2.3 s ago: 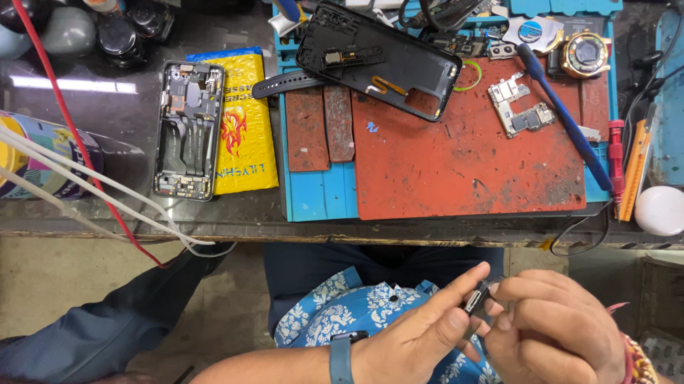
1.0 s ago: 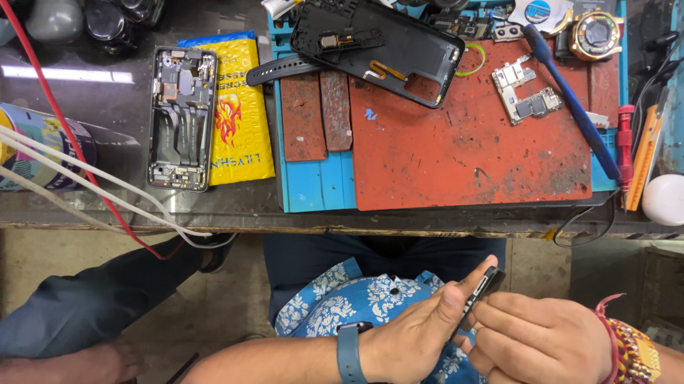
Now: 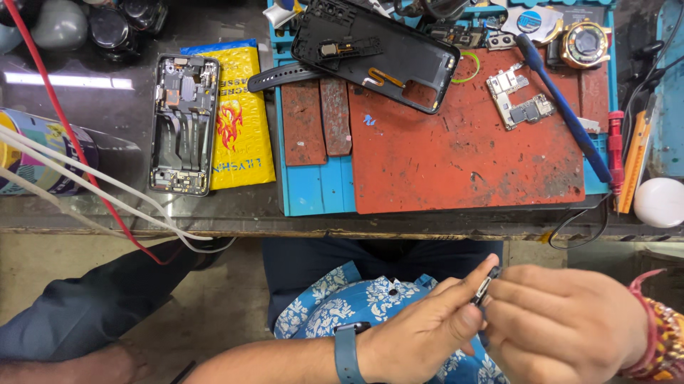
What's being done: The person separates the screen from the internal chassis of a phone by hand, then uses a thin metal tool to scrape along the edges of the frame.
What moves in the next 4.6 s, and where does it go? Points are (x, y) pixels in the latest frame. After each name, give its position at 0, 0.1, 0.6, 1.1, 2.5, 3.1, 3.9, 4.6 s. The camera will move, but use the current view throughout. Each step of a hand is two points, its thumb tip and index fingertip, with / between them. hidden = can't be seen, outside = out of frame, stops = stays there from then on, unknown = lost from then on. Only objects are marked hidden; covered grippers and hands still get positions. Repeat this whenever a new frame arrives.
phone chassis with battery and blue circuit board: (483, 290) (482, 295) (484, 305) (465, 300) (415, 217) (501, 186) (511, 174) (497, 178)
phone screen with orange flex cable: (488, 290) (488, 294) (497, 304) (477, 299) (500, 232) (561, 176) (568, 148) (544, 146)
left hand: (477, 316)/(493, 263) (479, 320)/(491, 265) (486, 326)/(499, 268) (469, 325)/(472, 248) (441, 299)/(365, 150) (525, 265)/(447, 119) (574, 229)/(477, 82) (528, 235)/(491, 85)
right hand: (494, 339)/(502, 329) (497, 326)/(513, 317) (518, 304)/(546, 306) (494, 328)/(492, 272) (444, 296)/(456, 205) (474, 260)/(476, 236) (513, 250)/(496, 219) (479, 255)/(493, 200)

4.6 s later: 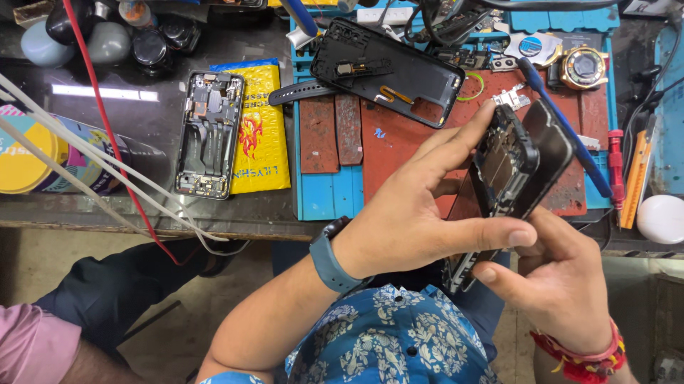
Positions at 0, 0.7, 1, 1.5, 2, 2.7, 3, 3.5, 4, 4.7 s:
phone chassis with battery and blue circuit board: (494, 192) (483, 161) (497, 171) (465, 257) (427, 248) (423, 252) (421, 254) (433, 266) (427, 257) (420, 242)
phone screen with orange flex cable: (540, 165) (526, 151) (549, 161) hidden hidden hidden hidden hidden hidden hidden
left hand: (519, 241)/(485, 108) (538, 175)/(444, 82) (496, 158)/(442, 87) (415, 295)/(472, 183) (388, 279)/(445, 169) (397, 296)/(444, 176) (395, 306)/(445, 185) (410, 330)/(457, 203) (404, 303)/(448, 180) (410, 290)/(440, 173)
right hand: (479, 267)/(493, 216) (471, 234)/(467, 208) (558, 219)/(479, 179) (564, 252)/(428, 275) (554, 248)/(479, 238) (471, 343)/(558, 331) (469, 343)/(547, 329) (532, 320)/(593, 310) (487, 334)/(564, 326) (479, 322)/(534, 319)

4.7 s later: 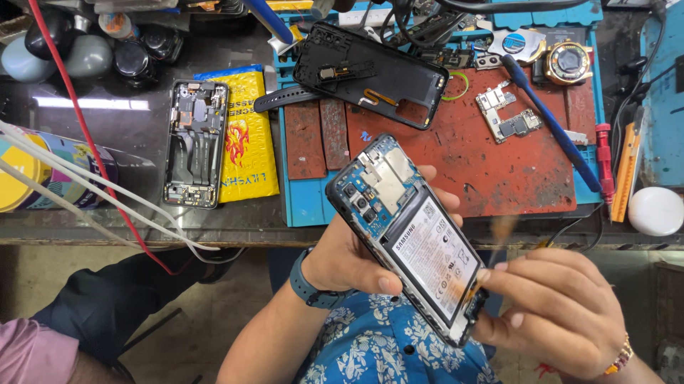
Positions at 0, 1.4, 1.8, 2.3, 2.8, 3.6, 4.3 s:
phone chassis with battery and blue circuit board: (408, 239) (415, 220) (399, 213) (388, 210) (395, 205) (402, 202) (402, 202)
phone screen with orange flex cable: hidden (366, 216) (343, 208) (328, 199) (347, 206) (356, 207) (359, 207)
left hand: (395, 288)/(426, 168) (411, 272)/(418, 152) (393, 262)/(405, 144) (359, 243)/(394, 144) (385, 243)/(395, 142) (405, 240)/(400, 143) (403, 236)/(404, 143)
right hand: (471, 316)/(524, 312) (452, 317)/(499, 199) (435, 320)/(478, 235) (503, 261)/(507, 218) (476, 254)/(483, 231) (474, 267)/(478, 242) (481, 271)/(483, 244)

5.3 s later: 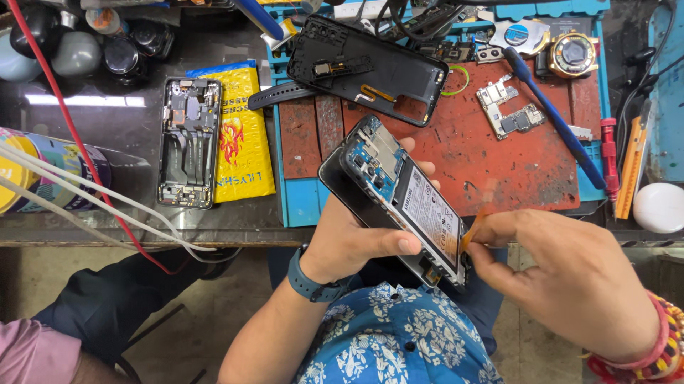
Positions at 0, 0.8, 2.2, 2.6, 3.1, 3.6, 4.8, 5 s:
phone chassis with battery and blue circuit board: (408, 198) (409, 197) (404, 205) (394, 202) (392, 203) (393, 202) (403, 204) (403, 203)
left hand: (415, 246)/(405, 142) (419, 255)/(398, 142) (407, 261)/(411, 148) (375, 225)/(405, 145) (375, 221)/(405, 144) (376, 218)/(405, 144) (397, 232)/(413, 148) (395, 226)/(409, 146)
right hand: (477, 257)/(486, 239) (485, 252)/(507, 224) (477, 236)/(503, 209) (483, 253)/(476, 233) (472, 261)/(465, 246) (469, 262)/(469, 244) (463, 265)/(460, 245) (471, 266)/(459, 235)

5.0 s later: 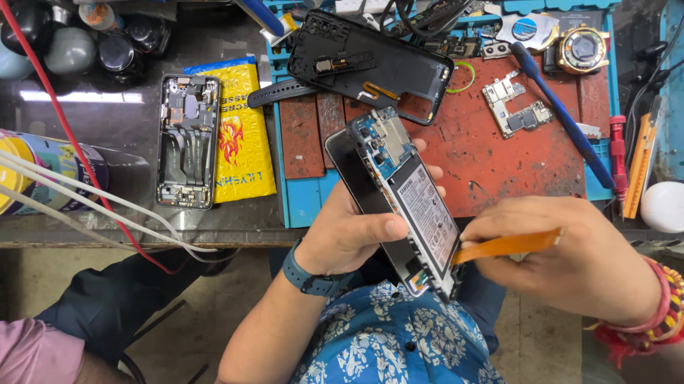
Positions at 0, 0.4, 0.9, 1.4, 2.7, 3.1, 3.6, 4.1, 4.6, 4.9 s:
phone chassis with battery and blue circuit board: (410, 203) (417, 192) (437, 182) (474, 168) (576, 136) (506, 168) (449, 169) (442, 165) (467, 154) (451, 165)
phone screen with orange flex cable: (369, 203) (376, 200) (388, 189) (394, 187) (397, 185) (349, 169) (349, 167) (336, 173) (271, 158) (254, 145)
left hand: (403, 227)/(415, 143) (424, 228)/(410, 136) (418, 198)/(416, 140) (407, 188)/(411, 135) (411, 188)/(405, 133) (369, 176)/(349, 113) (392, 186)/(379, 130) (356, 186)/(349, 119) (270, 131)/(265, 111) (253, 119)/(207, 73)
right hand: (479, 266)/(467, 234) (464, 292)/(472, 166) (479, 267)/(494, 159) (496, 254)/(525, 152) (549, 243)/(632, 147) (522, 270)/(600, 190) (478, 259)/(541, 197) (475, 250)/(519, 201) (500, 227)/(548, 195) (487, 227)/(525, 196)

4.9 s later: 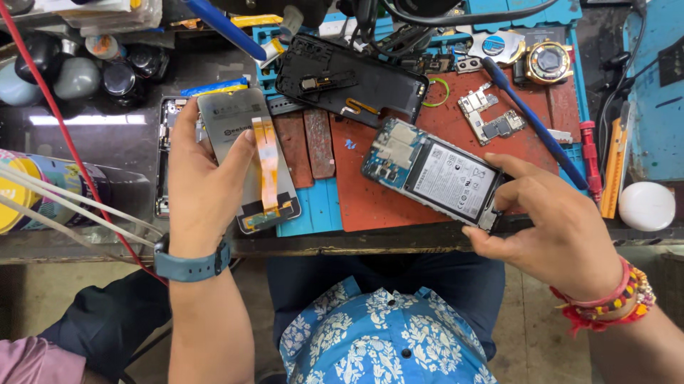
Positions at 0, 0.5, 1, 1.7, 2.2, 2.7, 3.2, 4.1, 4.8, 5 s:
phone chassis with battery and blue circuit board: (434, 174) (434, 190) (459, 224) (433, 213) (406, 201) (363, 211) (410, 211) (432, 187) (418, 190) (416, 191)
phone screen with orange flex cable: (249, 160) (255, 156) (260, 151) stops
left hand: (248, 136)/(205, 96) (246, 142)/(191, 102) (295, 186)/(263, 144) (388, 186)/(405, 165) (371, 150)/(390, 134) (357, 153)/(395, 121) (416, 157)/(433, 132) (465, 169)/(473, 152) (455, 255)/(462, 210) (445, 248)/(454, 200)
right hand: (471, 232)/(504, 202) (484, 250)/(513, 216) (530, 292)/(472, 242) (493, 248)/(428, 249) (487, 244)/(421, 240) (425, 272)/(408, 255) (431, 262)/(417, 256) (569, 245)/(560, 238) (633, 167)/(643, 160) (627, 165)/(640, 145)

